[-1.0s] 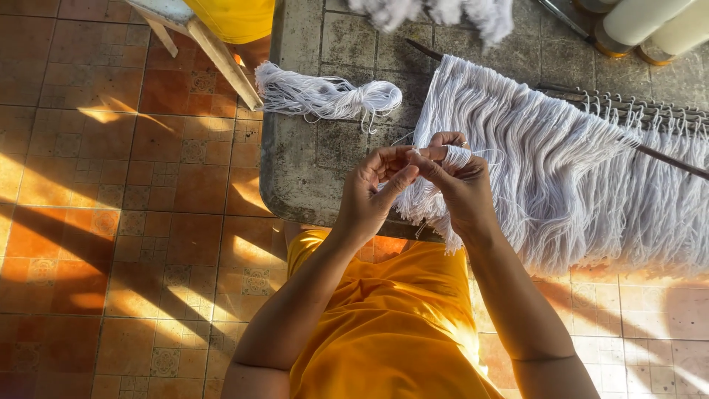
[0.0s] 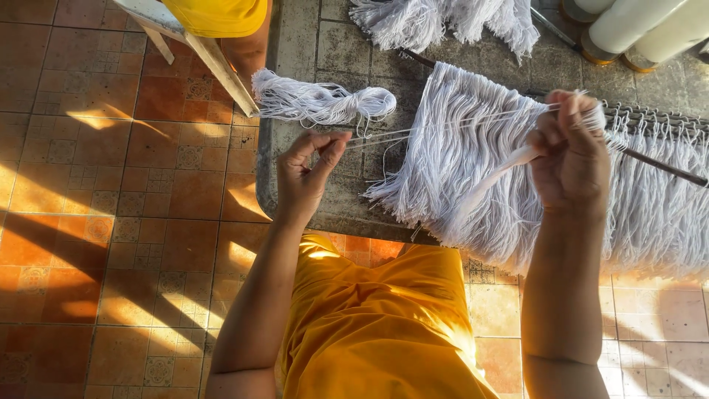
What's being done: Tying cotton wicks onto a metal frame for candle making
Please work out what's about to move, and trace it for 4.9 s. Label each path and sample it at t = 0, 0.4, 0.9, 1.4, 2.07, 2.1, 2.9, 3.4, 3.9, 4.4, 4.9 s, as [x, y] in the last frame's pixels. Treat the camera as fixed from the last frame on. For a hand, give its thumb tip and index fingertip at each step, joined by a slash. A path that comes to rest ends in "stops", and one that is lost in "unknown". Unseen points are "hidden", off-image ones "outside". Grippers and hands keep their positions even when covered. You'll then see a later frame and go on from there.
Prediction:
handful of white cotton wicks: [576, 120] [531, 135] [508, 144] [448, 125] [463, 147] [464, 147] [458, 147] [455, 149] [425, 172] [431, 164] [441, 161]
single white cotton wick: [443, 125] [425, 136] [397, 140] [390, 143] [367, 152] [369, 152] [421, 152] [424, 155] [416, 158] [403, 151] [406, 146]
left hand: [341, 146]/[346, 138] [342, 145]/[335, 143] [329, 126]/[327, 133] [374, 161]/[379, 161] [419, 160]/[426, 150] [422, 160]/[429, 150] [419, 151]/[413, 152] [424, 152]/[425, 152] [399, 145]/[403, 151] [393, 139]/[396, 147] [392, 136]/[393, 144]
right hand: [564, 102]/[571, 110] [523, 119]/[529, 120] [476, 149]/[478, 150] [401, 140]/[405, 134] [419, 160]/[428, 156] [418, 159]/[427, 154] [425, 163]/[432, 162] [431, 149]/[431, 160] [431, 147]/[417, 159] [418, 157]/[416, 161] [419, 151]/[423, 162]

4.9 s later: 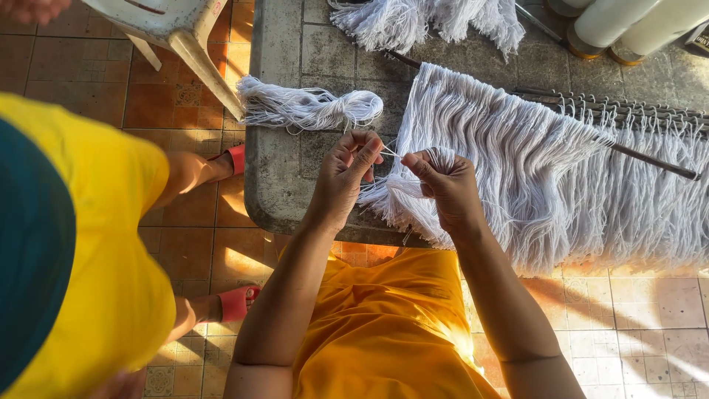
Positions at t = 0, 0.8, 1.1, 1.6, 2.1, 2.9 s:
handful of white cotton wicks: [427, 166] [410, 158] [417, 154] [418, 162] [428, 153] [420, 163]
left hand: [376, 144]/[378, 151] [397, 142]/[399, 140] [404, 165]/[398, 157] [407, 168]/[398, 171] [392, 164]/[392, 164] [381, 156]/[382, 158]
right hand: [404, 157]/[410, 167] [395, 175]/[396, 173] [434, 137]/[397, 119] [434, 140]/[402, 125] [400, 158]/[398, 130] [395, 174]/[396, 147]

